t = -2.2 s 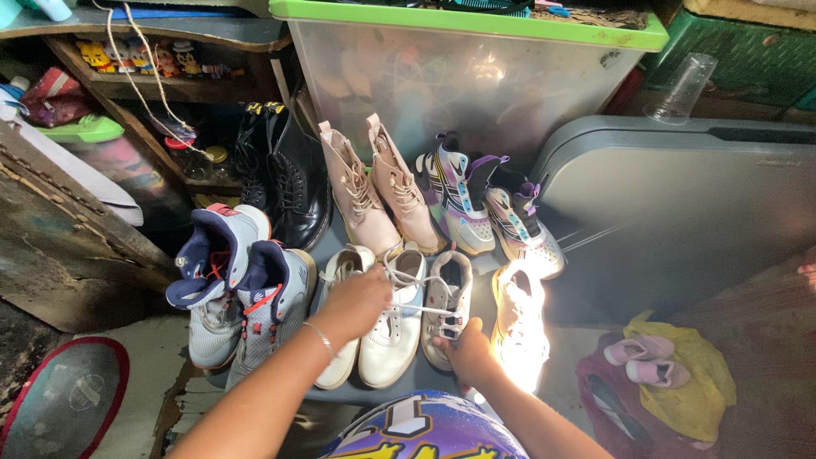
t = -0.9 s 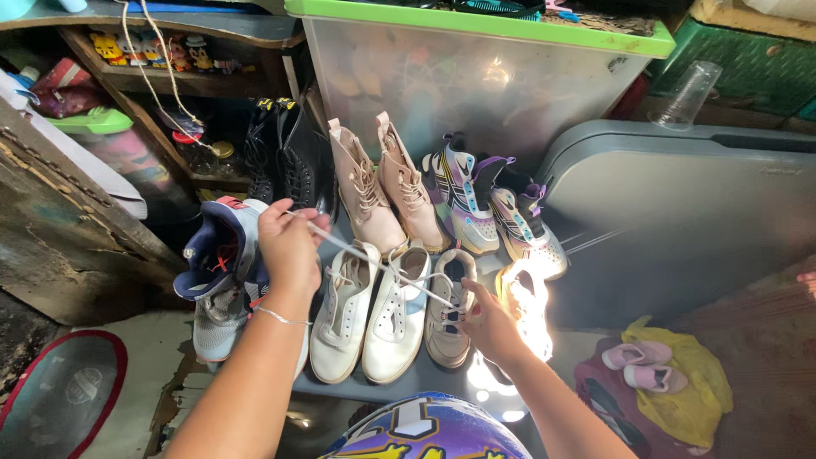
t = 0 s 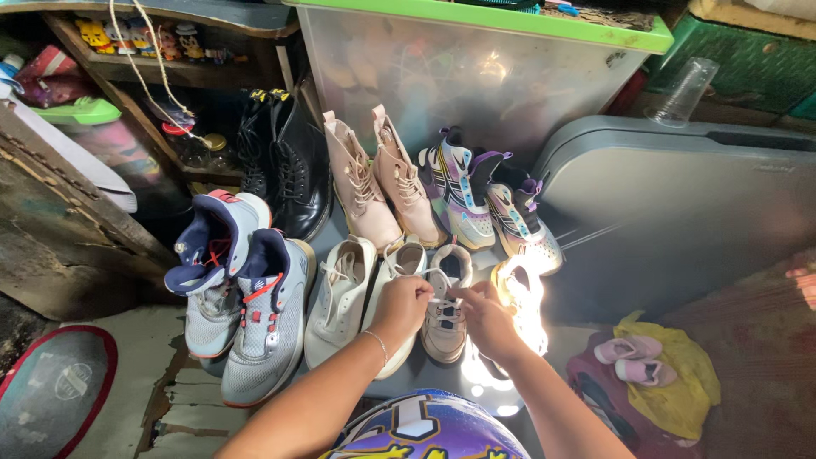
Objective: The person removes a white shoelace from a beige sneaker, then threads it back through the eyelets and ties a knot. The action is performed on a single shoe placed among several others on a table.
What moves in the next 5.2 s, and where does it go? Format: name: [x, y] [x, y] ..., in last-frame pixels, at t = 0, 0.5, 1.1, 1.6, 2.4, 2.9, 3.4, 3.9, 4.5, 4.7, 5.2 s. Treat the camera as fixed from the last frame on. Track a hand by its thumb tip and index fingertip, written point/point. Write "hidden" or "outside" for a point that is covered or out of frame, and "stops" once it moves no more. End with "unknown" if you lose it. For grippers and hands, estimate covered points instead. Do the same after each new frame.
white shoelace: [440, 300] [441, 303] [444, 301] [444, 302] [442, 303] [442, 300] [441, 304] [441, 303] [460, 288] [479, 278] [487, 267]
left hand: [431, 293]/[431, 292] [435, 302]/[427, 292] [438, 303]/[427, 298] [432, 302]/[429, 290] [436, 302]/[442, 284] [445, 290]/[439, 282] [443, 287]/[444, 277] stops
right hand: [467, 309]/[452, 291] [471, 322]/[449, 297] [464, 317]/[447, 298] [469, 319]/[446, 297] [452, 302]/[444, 295] [451, 303]/[446, 292] [454, 301]/[447, 294] [458, 294]/[453, 293] [506, 262]/[503, 262] [567, 225]/[566, 226] [545, 233]/[559, 201]

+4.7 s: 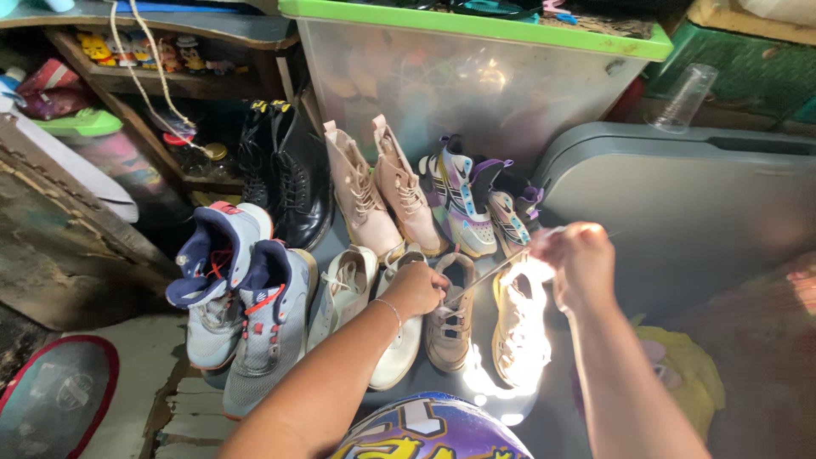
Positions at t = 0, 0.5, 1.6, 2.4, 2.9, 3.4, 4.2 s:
white shoelace: [478, 282] [485, 270] [452, 292] [461, 290] [462, 286] [458, 288] [459, 294]
left hand: [443, 294]/[447, 286] [445, 296]/[446, 283] [445, 297]/[445, 285] [443, 278]/[453, 260] [445, 273]/[445, 273] [445, 274]/[448, 268] [411, 271]/[410, 265]
right hand: [564, 229]/[563, 229] [542, 237]/[555, 206] [463, 285]/[461, 285] [482, 287]/[474, 279] [488, 290]/[476, 271] [480, 287]/[477, 267] [518, 269]/[519, 268]

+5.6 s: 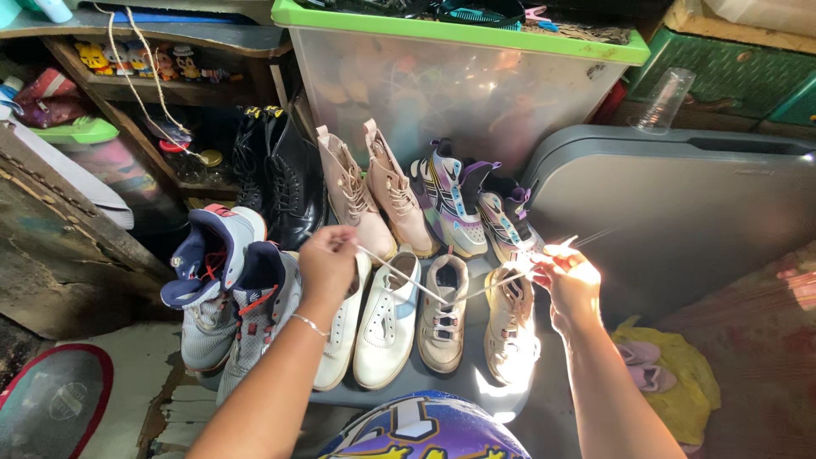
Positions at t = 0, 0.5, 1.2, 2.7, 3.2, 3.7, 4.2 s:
left hand: [359, 237]/[354, 228] [393, 259]/[393, 255] [429, 265]/[434, 264] [422, 304]/[431, 290] [423, 305]/[436, 283] [432, 307]/[428, 301] [415, 304]/[413, 304]
right hand: [547, 261]/[547, 252] [519, 265]/[518, 255] [464, 283]/[463, 278] [446, 308]/[444, 301] [442, 308]/[442, 299] [457, 296]/[446, 289] [470, 302]/[456, 282]

